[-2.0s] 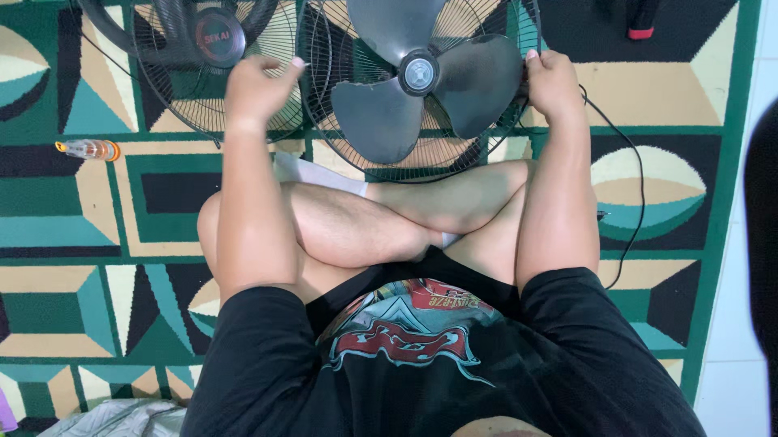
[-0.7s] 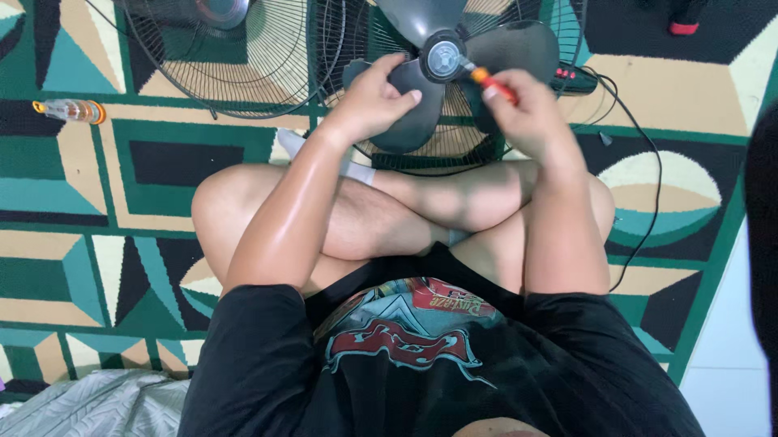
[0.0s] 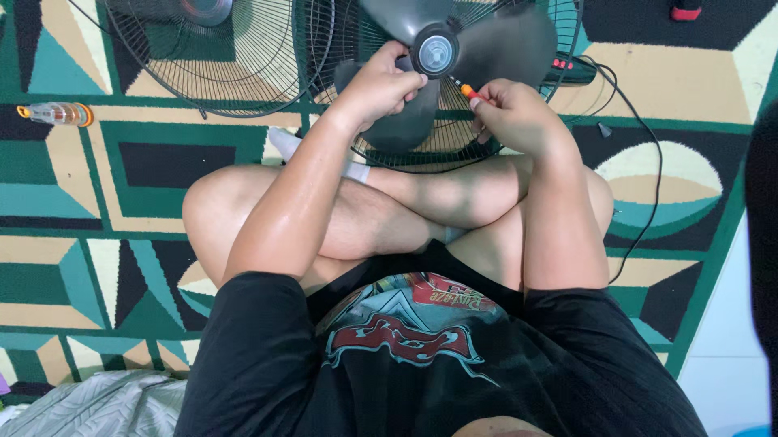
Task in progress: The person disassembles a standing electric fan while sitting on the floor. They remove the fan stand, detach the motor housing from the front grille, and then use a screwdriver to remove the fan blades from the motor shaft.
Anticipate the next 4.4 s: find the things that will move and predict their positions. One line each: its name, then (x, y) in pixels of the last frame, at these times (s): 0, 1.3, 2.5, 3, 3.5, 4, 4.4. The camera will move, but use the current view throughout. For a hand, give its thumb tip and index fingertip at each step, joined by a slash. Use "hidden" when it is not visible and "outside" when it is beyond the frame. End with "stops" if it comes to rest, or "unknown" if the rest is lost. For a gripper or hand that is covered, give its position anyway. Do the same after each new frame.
orange-handled screwdriver: (472, 93) (479, 86) (481, 73) (468, 77) (481, 81) (526, 68) (517, 78)
black three-blade fan propeller: (434, 52) (428, 61) (421, 59) (421, 58) (419, 57) (419, 50) (419, 59)
round translucent blade cap nut: (435, 52) (440, 61) (429, 59) (428, 61) (427, 60) (429, 52) (423, 62)
left hand: (422, 78)/(421, 56) (438, 79)/(435, 45) (424, 76)/(424, 49) (424, 76)/(425, 49) (419, 79)/(425, 48) (427, 83)/(435, 45) (395, 50)/(394, 29)
right hand: (471, 101)/(475, 115) (468, 89)/(474, 76) (469, 69)/(466, 68) (466, 77)/(467, 68) (481, 72)/(476, 75) (484, 58)/(512, 69) (528, 82)/(521, 88)

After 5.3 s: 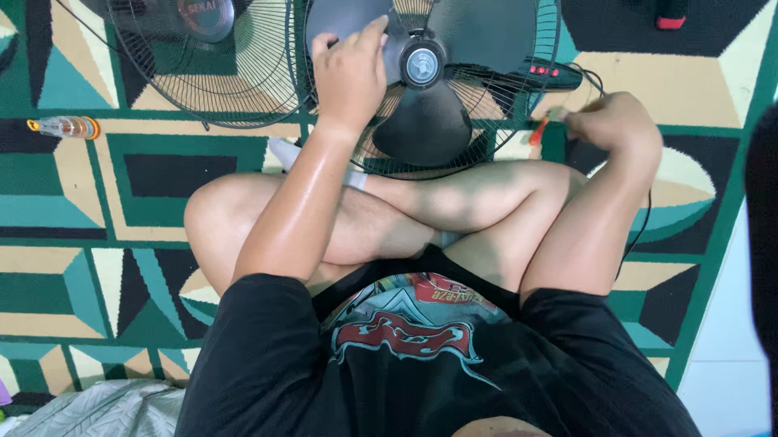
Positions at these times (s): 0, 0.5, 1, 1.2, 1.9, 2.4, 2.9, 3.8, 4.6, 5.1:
black three-blade fan propeller: (421, 63) (420, 56) (422, 58) (425, 59) (422, 60) (417, 56) (418, 51) (409, 51) (407, 43) (404, 45)
round translucent blade cap nut: (422, 66) (423, 61) (423, 60) (422, 61) (422, 61) (422, 61) (421, 52) (414, 52) (413, 44) (414, 41)
left hand: (383, 44)/(387, 14) (429, 78)/(428, 53) (434, 83)/(414, 52) (413, 83)/(402, 44) (391, 53)/(387, 27) (378, 45)/outside (427, 66)/(406, 23) (418, 66)/(395, 47) (424, 37)/(393, 49) (416, 38)/(398, 40)
right hand: (560, 114)/(574, 126) (511, 56)/(544, 25) (523, 53)/(531, 57) (532, 57)/(532, 63) (573, 43)/(561, 40) (480, 74)/(484, 67) (487, 51)/(500, 30) (418, 82)/(425, 88) (419, 78)/(420, 81) (407, 81)/(408, 89)

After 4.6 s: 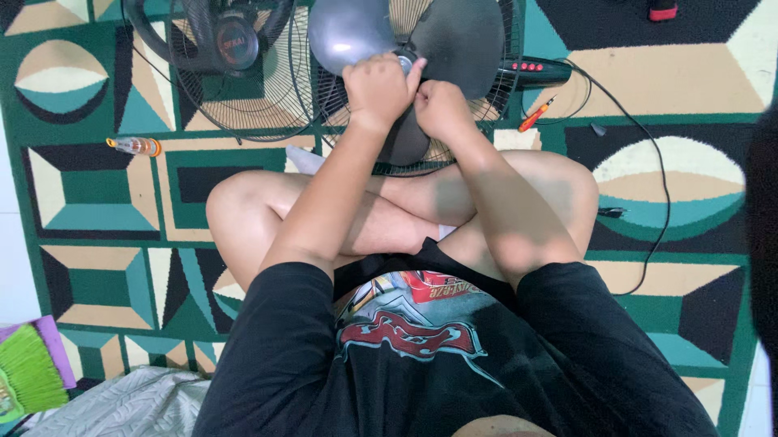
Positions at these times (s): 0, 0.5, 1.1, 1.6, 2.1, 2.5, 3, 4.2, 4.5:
black three-blade fan propeller: (402, 66) (400, 68) (405, 68) (406, 70) (411, 72) (413, 70) (412, 82) (420, 74) (420, 75)
round translucent blade cap nut: (402, 66) (404, 62) (406, 58) (409, 61) (413, 64) (412, 71) (411, 81) (407, 78) (406, 77)
left hand: (416, 58)/(390, 71) (410, 60)/(395, 64) (420, 64)/(393, 67) (415, 69)/(397, 68) (426, 64)/(396, 70) (421, 71)/(401, 70) (420, 96)/(404, 63) (346, 67)/(348, 64) (345, 69)/(348, 68)
right hand: (416, 95)/(418, 99) (406, 100)/(408, 106) (417, 96)/(422, 105) (409, 106)/(419, 115) (418, 105)/(420, 112) (416, 111)/(424, 118) (424, 114)/(436, 122) (408, 93)/(422, 58) (415, 92)/(421, 44)

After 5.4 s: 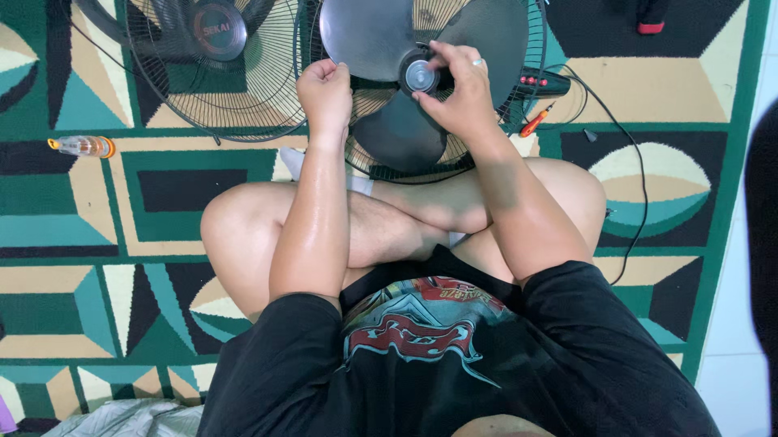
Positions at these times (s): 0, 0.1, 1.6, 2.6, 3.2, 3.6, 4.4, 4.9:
black three-blade fan propeller: (419, 73) (420, 71) (416, 74) (414, 73) (413, 64) (428, 90) stops
round translucent blade cap nut: (421, 76) (420, 75) (418, 78) (407, 86) hidden hidden hidden (372, 72)
left hand: (342, 63)/(345, 62) (343, 63)/(345, 61) (341, 65)/(344, 64) (340, 65)/(343, 64) (329, 61)/(319, 69) (291, 143)/(277, 135) (305, 144)/(290, 134) (379, 91)/(370, 67)
right hand: (420, 94)/(434, 44) (419, 94)/(433, 45) (412, 103)/(428, 58) (406, 110)/(425, 53) (378, 150)/(372, 138) (407, 105)/(409, 92) (561, 27)/(550, 36) (474, 76)/(460, 78)

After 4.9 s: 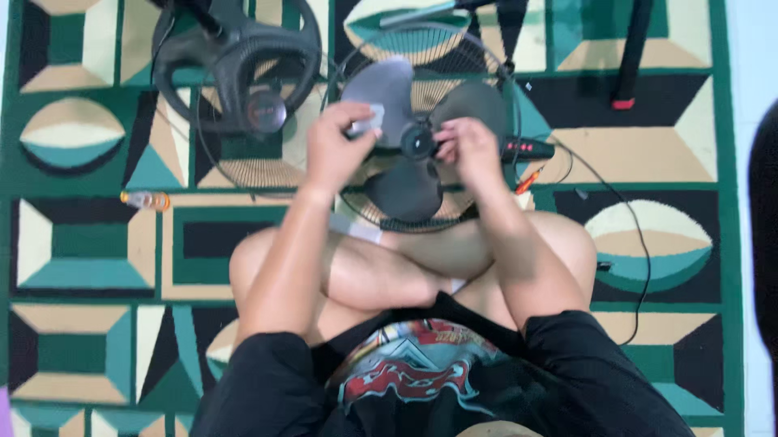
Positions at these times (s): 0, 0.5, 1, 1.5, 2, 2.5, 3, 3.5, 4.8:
round translucent blade cap nut: (368, 119) (422, 138) (416, 141) (421, 136) (425, 136) (423, 142) (415, 149) (580, 63) (536, 101)
left hand: (374, 134)/(367, 115) (415, 155)/(403, 117) (413, 145)/(411, 127) (408, 142)/(415, 146) (414, 142)/(412, 143) (410, 139)/(410, 142) (404, 142)/(408, 152) (405, 145)/(406, 153) (364, 117)/(339, 100)
right hand: (458, 124)/(447, 126) (436, 141)/(427, 135) (426, 154)/(430, 131) (428, 153)/(430, 119) (431, 148)/(429, 128) (435, 141)/(426, 134) (426, 155)/(417, 136) (592, 77)/(585, 69) (459, 149)/(460, 147)

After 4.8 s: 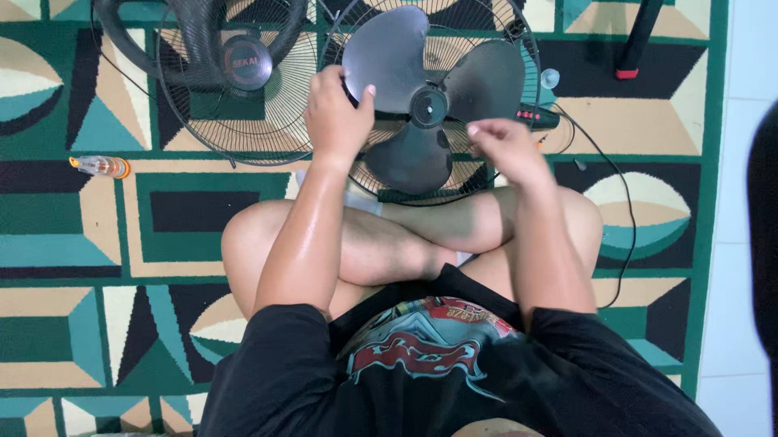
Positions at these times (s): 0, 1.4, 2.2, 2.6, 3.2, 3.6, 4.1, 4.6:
black three-blade fan propeller: (428, 107) (432, 108) (430, 108) (430, 108) (430, 112) (427, 115) (434, 115) (445, 97)
left hand: (371, 89)/(344, 68) (369, 72)/(351, 51) (433, 115)/(430, 119) (432, 116)/(428, 119) (426, 143)/(411, 88) (423, 134)/(411, 96) (431, 128)/(420, 100) (296, 56)/(277, 21)
right hand: (471, 129)/(470, 126) (436, 141)/(440, 145) (456, 143)/(460, 140) (425, 167)/(427, 162) (463, 135)/(469, 120) (462, 134)/(462, 130) (470, 134)/(469, 132) (482, 123)/(480, 119)

